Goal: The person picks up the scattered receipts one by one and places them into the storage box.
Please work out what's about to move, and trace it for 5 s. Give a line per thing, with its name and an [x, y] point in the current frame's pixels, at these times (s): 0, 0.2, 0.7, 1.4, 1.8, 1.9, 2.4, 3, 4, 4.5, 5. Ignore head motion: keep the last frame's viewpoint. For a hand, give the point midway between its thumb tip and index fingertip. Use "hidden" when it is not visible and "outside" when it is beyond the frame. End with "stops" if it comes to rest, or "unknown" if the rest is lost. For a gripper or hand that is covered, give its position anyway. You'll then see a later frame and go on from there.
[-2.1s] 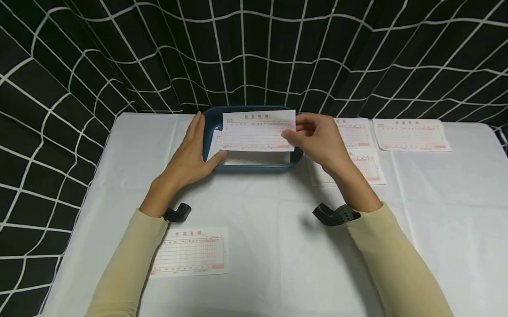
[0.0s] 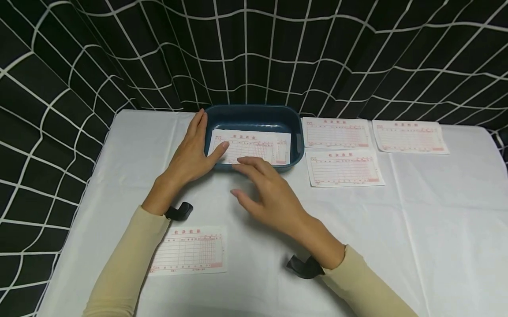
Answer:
white receipt with red print: [187, 250] [187, 250] [187, 250] [187, 250] [187, 252] [187, 252] [184, 260] [189, 263] [221, 249] [242, 227] [263, 198]
right hand: [246, 177] [240, 194] [233, 219] [226, 238] [226, 238] [225, 237] [222, 239] [231, 237] [265, 228] [283, 213] [306, 190]

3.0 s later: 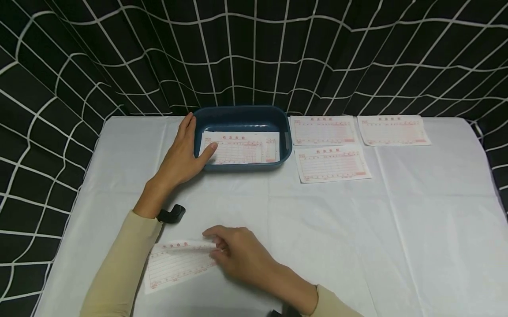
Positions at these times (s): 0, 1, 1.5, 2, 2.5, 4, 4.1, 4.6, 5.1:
white receipt with red print: [183, 264] [214, 248] [234, 226] [253, 196] [270, 150] [241, 148] stops
right hand: [224, 236] [256, 226] [273, 210] [295, 186] [312, 150] [300, 126] [308, 128] [337, 142] [348, 148]

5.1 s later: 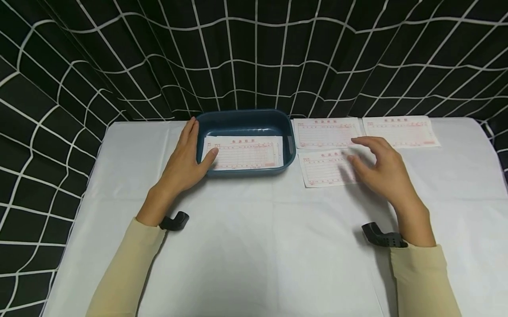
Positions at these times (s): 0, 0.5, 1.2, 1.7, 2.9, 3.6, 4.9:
white receipt with red print: [337, 168] [337, 168] [337, 168] [339, 169] [340, 166] [341, 161] [308, 135]
right hand: [353, 150] [356, 154] [353, 157] [354, 159] [362, 164] [372, 155] [345, 133]

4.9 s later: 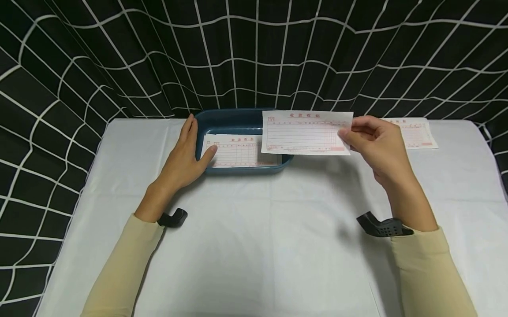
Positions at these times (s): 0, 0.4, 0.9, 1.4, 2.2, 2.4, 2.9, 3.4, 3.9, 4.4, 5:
white receipt with red print: [307, 133] [272, 136] [244, 144] [236, 148] stops
white receipt with red print: [413, 133] [413, 133] [413, 133] [413, 133] [413, 133] [413, 133] [413, 133] [413, 133] [413, 133] [395, 131] [397, 131]
right hand: [344, 133] [312, 133] [283, 138] [266, 139] [311, 130] [324, 129] [369, 123] [410, 123] [419, 125] [417, 126] [420, 135]

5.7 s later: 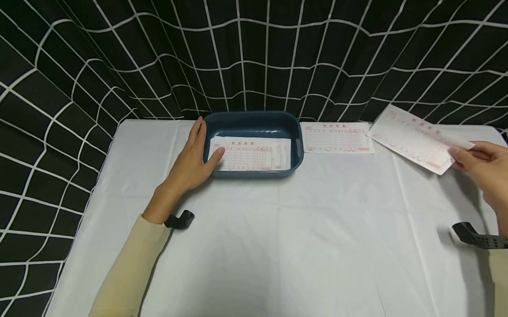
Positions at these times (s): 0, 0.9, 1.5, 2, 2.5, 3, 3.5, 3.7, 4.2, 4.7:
white receipt with red print: [418, 140] [365, 137] [300, 139] [270, 141] [268, 147] [252, 155] stops
right hand: [444, 149] [397, 149] [338, 140] [307, 135] [304, 125] [331, 122] [353, 126] [356, 128] [360, 129] [357, 135]

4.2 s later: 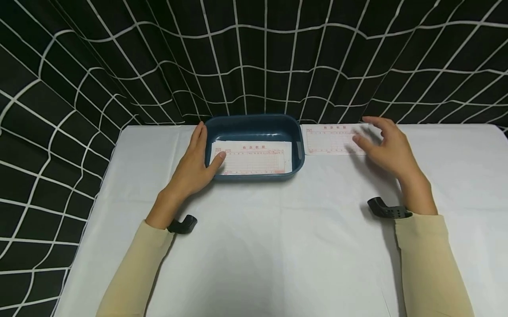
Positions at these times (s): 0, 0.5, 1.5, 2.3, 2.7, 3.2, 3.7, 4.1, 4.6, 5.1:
white receipt with red print: [337, 140] [337, 140] [335, 139] [338, 135] [343, 136] [342, 140] [341, 141] [349, 125] [338, 117] [282, 135]
right hand: [360, 130] [358, 136] [356, 133] [362, 136] [365, 138] [372, 140] [376, 138] [382, 130] [374, 128] [318, 134]

